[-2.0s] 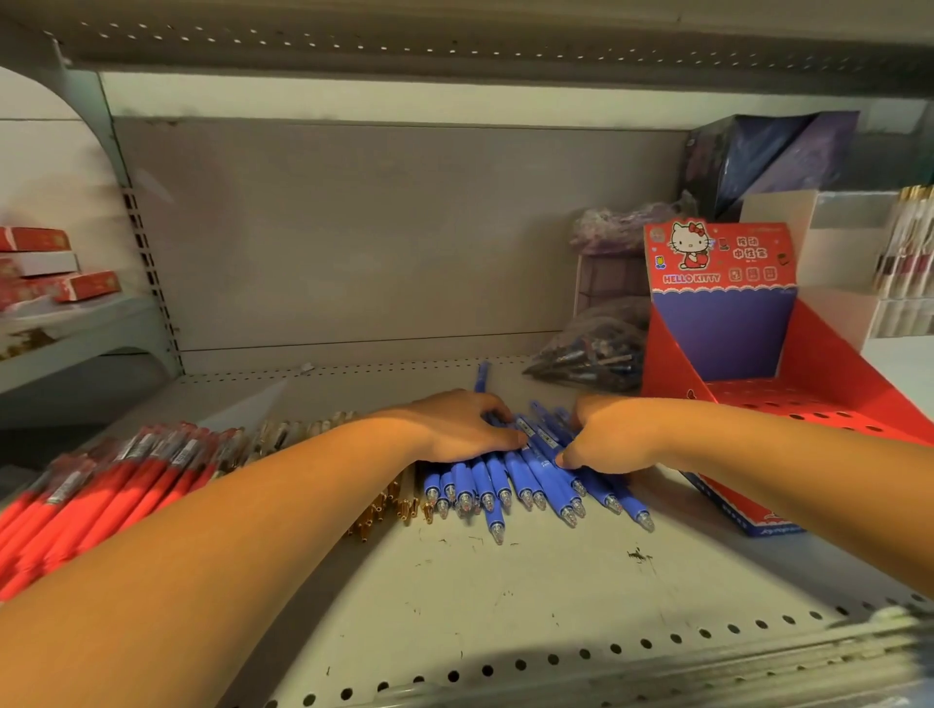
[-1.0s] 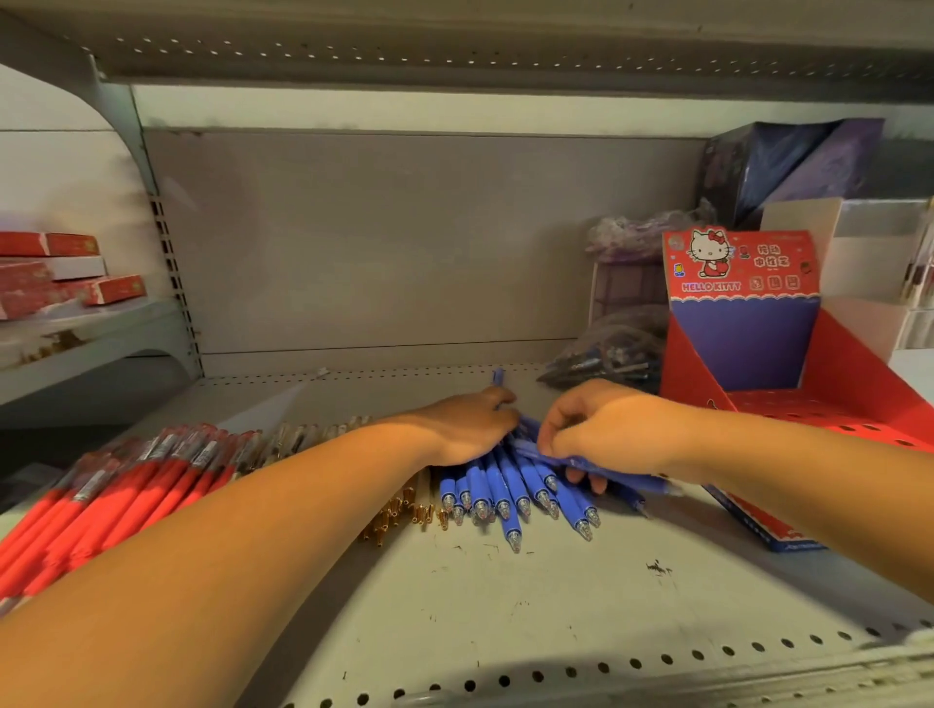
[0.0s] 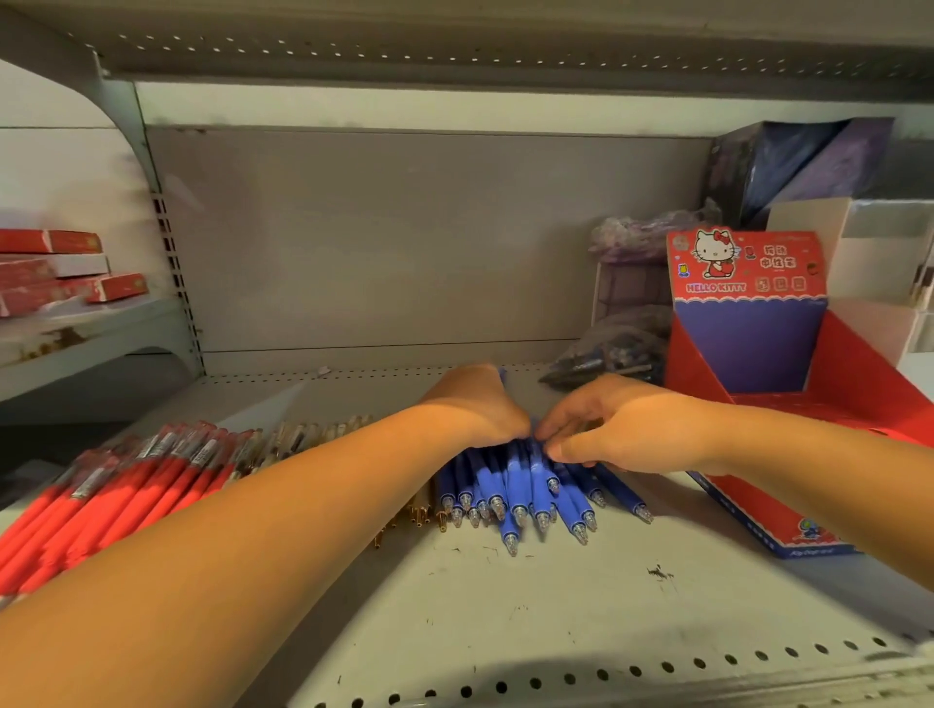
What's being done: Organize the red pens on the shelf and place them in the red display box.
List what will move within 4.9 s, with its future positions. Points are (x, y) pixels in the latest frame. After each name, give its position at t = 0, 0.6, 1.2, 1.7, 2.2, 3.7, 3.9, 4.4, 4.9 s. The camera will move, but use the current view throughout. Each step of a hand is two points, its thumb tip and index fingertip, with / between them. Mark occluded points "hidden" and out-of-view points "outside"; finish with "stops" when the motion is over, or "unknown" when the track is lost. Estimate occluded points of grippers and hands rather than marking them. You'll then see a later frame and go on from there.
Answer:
pile of blue pens: (518, 482) (533, 485) (533, 490) (531, 485) (505, 481) (489, 473) (497, 468) (531, 452) (531, 452)
blue pen: (504, 377) (497, 385) (534, 406) hidden hidden hidden hidden hidden hidden
bunch of red pens: (95, 504) (95, 504) (95, 504) (95, 504) (95, 504) (95, 504) (95, 504) (95, 504) (23, 537)
left hand: (528, 425)/(500, 419) (555, 440)/(531, 419) (553, 440)/(541, 428) (552, 439)/(531, 437) (552, 417)/(535, 405) (526, 375)/(515, 393) (457, 365)/(453, 385) (157, 429)/(132, 446) (144, 468)/(80, 482)
right hand: (547, 447)/(527, 436) (516, 367)/(502, 374) (526, 389)/(524, 393) (565, 446)/(569, 432) (536, 506)/(521, 469) (512, 553)/(502, 451) (523, 527)/(511, 458) (280, 427)/(335, 406) (142, 447)/(177, 455)

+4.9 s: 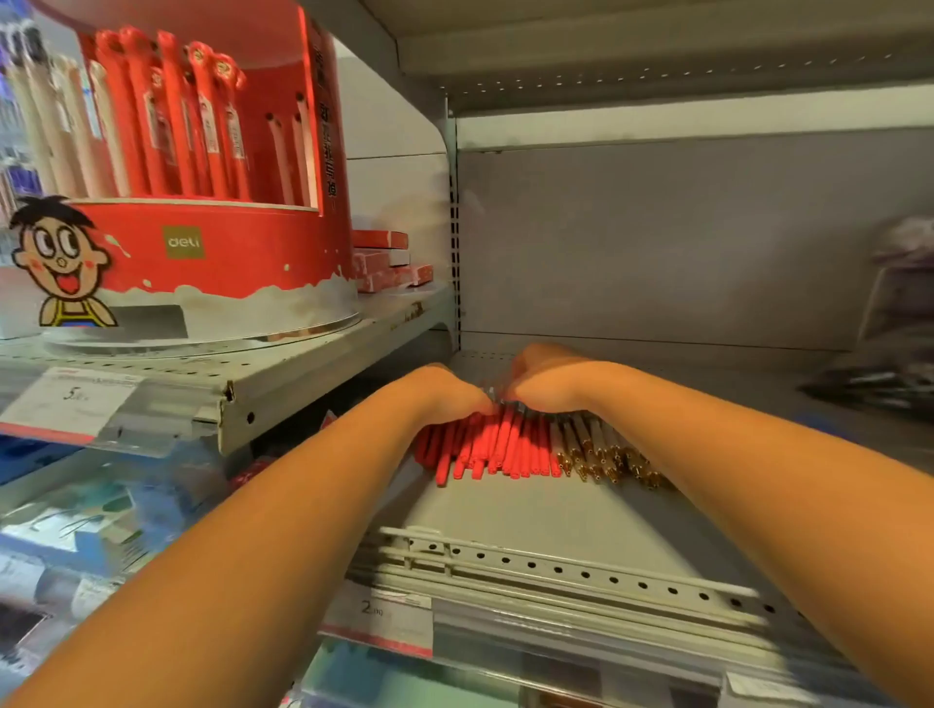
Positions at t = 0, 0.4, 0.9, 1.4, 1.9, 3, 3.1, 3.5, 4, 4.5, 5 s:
bunch of red pens: (460, 438) (452, 437) (457, 428) (464, 427) (478, 380) outside outside outside outside outside outside
red pen with clear cap: hidden hidden hidden (527, 422) (543, 392) outside outside outside outside stops
left hand: (492, 409)/(453, 411) (493, 422)/(470, 433) (496, 425)/(477, 435) (473, 422)/(471, 438) (493, 378)/(490, 383) outside outside outside outside outside outside
right hand: (498, 393)/(519, 402) (498, 409)/(511, 410) (498, 403)/(517, 402) (510, 399)/(521, 400) (531, 363)/(535, 375) outside outside outside outside outside outside

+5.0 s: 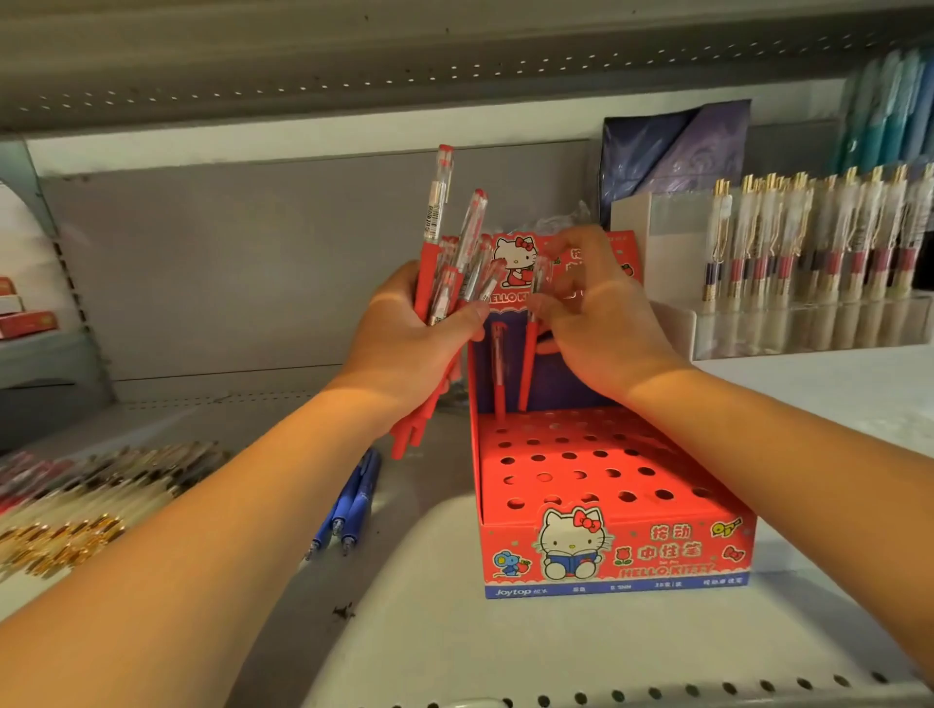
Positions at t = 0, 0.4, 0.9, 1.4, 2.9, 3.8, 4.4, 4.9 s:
bunch of red pens: (435, 321) (444, 326) (452, 327) (443, 320) (457, 335) (448, 338) (453, 342) (462, 332)
red pen with clear cap: (531, 336) (529, 357) (529, 372) stops
red pen with clear cap: hidden hidden (487, 348) (554, 300) (567, 361) stops
red pen with clear cap: hidden hidden hidden hidden (531, 304) (586, 335) (584, 353) (594, 363)
left hand: (478, 302)/(465, 291) (485, 313)/(476, 296) (502, 316)/(494, 295) (483, 307)/(473, 301) (512, 312)/(491, 318) (495, 313)/(484, 323) (496, 319)/(487, 332) (510, 310)/(499, 322)
right hand: (532, 297)/(542, 254) (530, 320)/(529, 281) (507, 305)/(508, 287) (559, 243)/(570, 228) (535, 267)/(548, 249) (594, 301)/(562, 254) (605, 339)/(557, 296) (562, 334)/(560, 314)

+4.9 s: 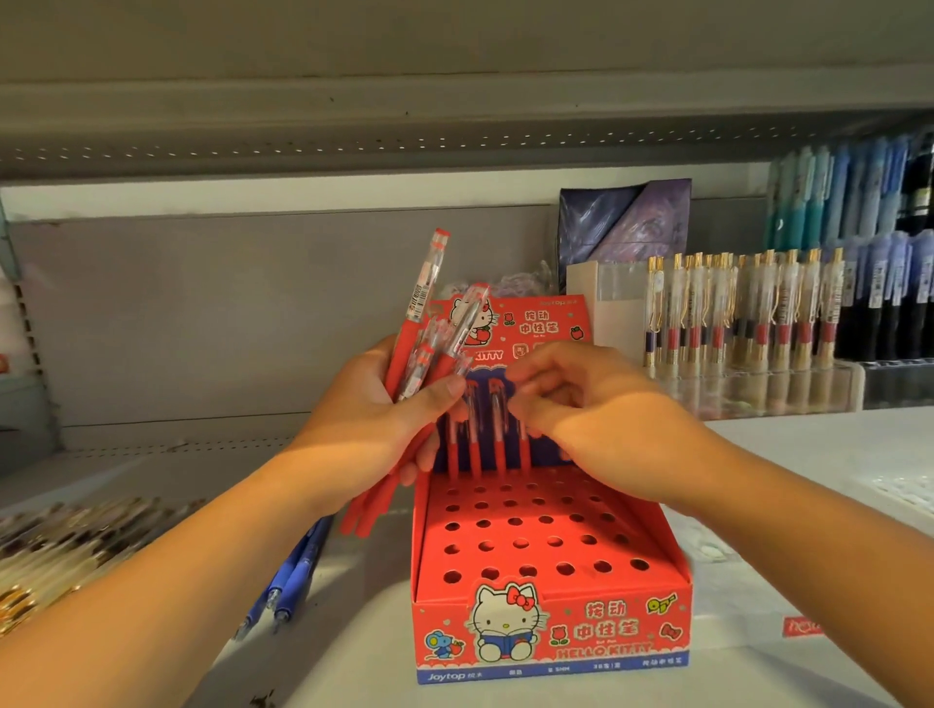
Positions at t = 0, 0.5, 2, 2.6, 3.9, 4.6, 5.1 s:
bunch of red pens: (409, 394) (424, 394) (410, 396) (422, 412) (409, 393) (411, 399) (423, 406)
red pen with clear cap: hidden (452, 437) (550, 426) stops
red pen with clear cap: hidden hidden hidden (472, 389) (569, 406) (579, 422) (575, 427)
left hand: (456, 373)/(446, 385) (483, 379)/(476, 392) (465, 378)/(452, 385) (481, 378)/(471, 395) (449, 374)/(450, 384) (453, 373)/(460, 378) (478, 384)/(476, 380)
right hand: (507, 397)/(503, 379) (492, 368)/(494, 359) (541, 374)/(533, 359) (485, 360)/(494, 372) (566, 363)/(556, 308) (596, 385)/(585, 371) (478, 377)/(475, 348)

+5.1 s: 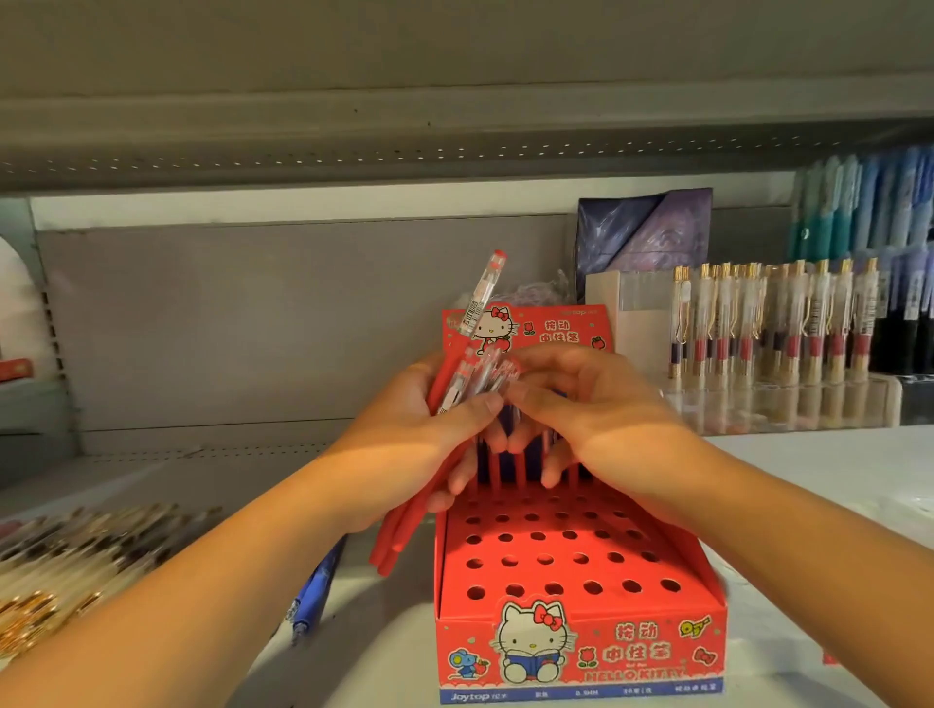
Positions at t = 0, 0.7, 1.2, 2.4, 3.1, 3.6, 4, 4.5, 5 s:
bunch of red pens: (445, 416) (406, 378) (425, 386) (419, 396) (403, 389) (419, 407) (422, 409) (435, 408) (447, 408)
red pen with clear cap: (467, 431) (522, 382) (490, 442) (469, 455) stops
red pen with clear cap: hidden hidden hidden (507, 405) (531, 419) (515, 433) (521, 432) (495, 458) (495, 458)
left hand: (501, 394)/(499, 390) (451, 346)/(440, 353) (473, 359)/(467, 367) (479, 357)/(472, 373) (453, 335)/(439, 360) (449, 334)/(451, 376) (454, 353)/(454, 373) (467, 374)/(472, 376) (492, 384)/(498, 399)
right hand: (501, 388)/(498, 358) (574, 338)/(582, 307) (518, 399)/(501, 378) (544, 330)/(570, 313) (545, 337)/(572, 327) (521, 366)/(527, 354) (527, 364)/(533, 351) (507, 429)/(466, 394) (504, 382)/(507, 359)

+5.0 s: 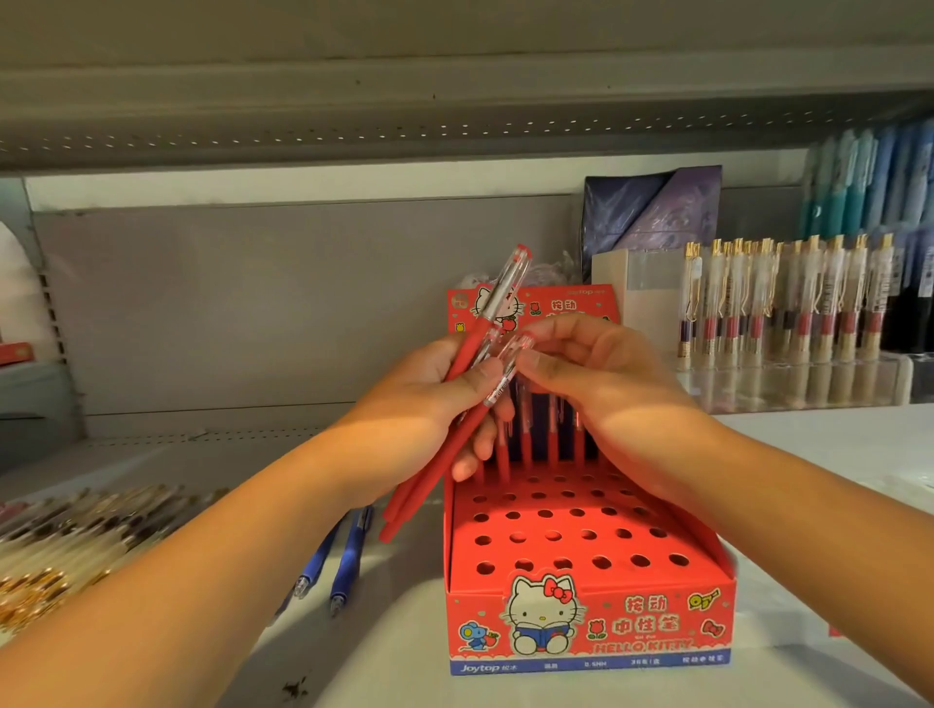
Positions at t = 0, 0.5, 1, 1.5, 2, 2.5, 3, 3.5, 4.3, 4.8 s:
bunch of red pens: (455, 387) (435, 365) (443, 366) (451, 372) (461, 354) (450, 338) (455, 347) (481, 354) (425, 333) (484, 328)
red pen with clear cap: (470, 423) (550, 367) (543, 415) (534, 430) stops
red pen with clear cap: hidden hidden hidden hidden (465, 416) (561, 393) (559, 424) stops
red pen with clear cap: hidden hidden hidden hidden hidden hidden hidden (469, 427) (583, 390) (587, 400)
left hand: (501, 362)/(506, 378) (460, 334)/(475, 338) (474, 337)/(493, 331) (494, 348)/(501, 361) (489, 344)/(503, 365) (464, 328)/(494, 346) (470, 338)/(492, 356) (501, 358)/(514, 381) (426, 315)/(442, 349) (478, 342)/(498, 337)
right hand: (512, 360)/(516, 337) (575, 292)/(596, 274) (531, 359)/(545, 335) (519, 364)/(525, 343) (514, 358)/(519, 337) (562, 320)/(571, 299) (555, 376)/(548, 373) (510, 360)/(507, 339) (579, 317)/(571, 311) (592, 328)/(580, 324)

